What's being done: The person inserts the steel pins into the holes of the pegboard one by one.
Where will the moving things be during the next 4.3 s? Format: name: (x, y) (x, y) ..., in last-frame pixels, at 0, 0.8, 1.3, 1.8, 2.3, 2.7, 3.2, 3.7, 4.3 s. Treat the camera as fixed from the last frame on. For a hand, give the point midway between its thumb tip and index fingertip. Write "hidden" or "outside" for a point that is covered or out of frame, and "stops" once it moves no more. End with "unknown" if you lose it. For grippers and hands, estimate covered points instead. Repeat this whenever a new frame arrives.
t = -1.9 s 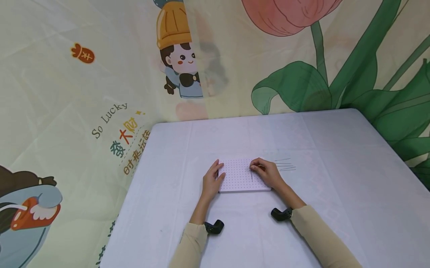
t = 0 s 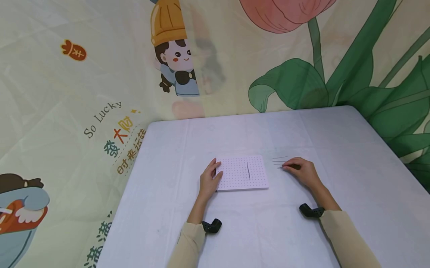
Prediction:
thin steel pin: (284, 167) (284, 169) (284, 169) (285, 161) (268, 155) (252, 159) (248, 163) stops
right hand: (283, 167) (284, 169) (283, 169) (283, 162) (266, 155) (252, 157) (248, 161) stops

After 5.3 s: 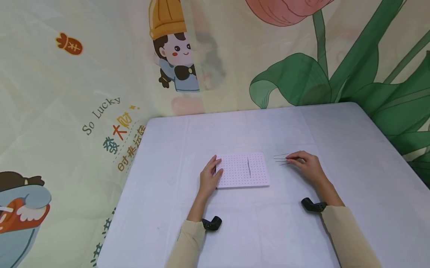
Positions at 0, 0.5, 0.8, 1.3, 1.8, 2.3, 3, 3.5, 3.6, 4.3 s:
thin steel pin: (285, 164) (285, 165) (285, 165) (285, 166) (286, 165) (286, 166) (282, 155) (259, 153) (255, 154) (249, 159)
right hand: (286, 159) (286, 164) (286, 165) (286, 166) (286, 167) (285, 167) (279, 156) (257, 151) (253, 152) (248, 156)

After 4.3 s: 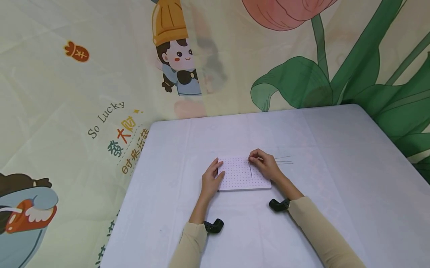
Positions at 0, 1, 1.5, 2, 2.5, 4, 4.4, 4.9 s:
right hand: (249, 158) (248, 160) (248, 161) (249, 159) (248, 160) (285, 159) (284, 161) (283, 162)

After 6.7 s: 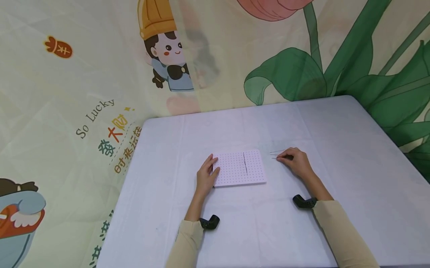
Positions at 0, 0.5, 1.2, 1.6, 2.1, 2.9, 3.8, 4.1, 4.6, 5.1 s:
thin steel pin: (277, 159) (278, 156) (266, 147) (253, 147) (247, 148) (243, 153) stops
right hand: (278, 158) (278, 156) (264, 148) (253, 149) (246, 147) (242, 152) (242, 153) (242, 153) (243, 150) (258, 143)

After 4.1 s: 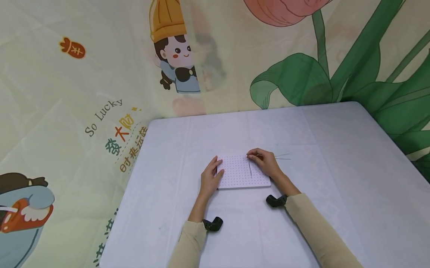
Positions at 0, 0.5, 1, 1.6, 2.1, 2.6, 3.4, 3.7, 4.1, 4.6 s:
thin steel pin: (284, 159) (284, 159) (284, 159) (284, 159) (283, 155) (281, 156) (281, 157) (280, 154) (270, 150) (257, 148)
right hand: (247, 156) (248, 153) (264, 146) (285, 154) (283, 157) (282, 157) (281, 157) (280, 154) (269, 150) (256, 148)

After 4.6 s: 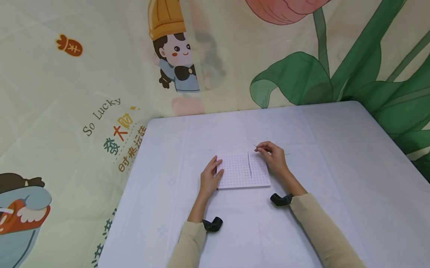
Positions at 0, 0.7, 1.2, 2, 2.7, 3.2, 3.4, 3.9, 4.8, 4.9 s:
thin steel pin: (257, 148) (252, 149) (248, 153) stops
right hand: (256, 148) (251, 148) (248, 151) (247, 153) (247, 154) (246, 154) (247, 152) (269, 148) (279, 155) (279, 155)

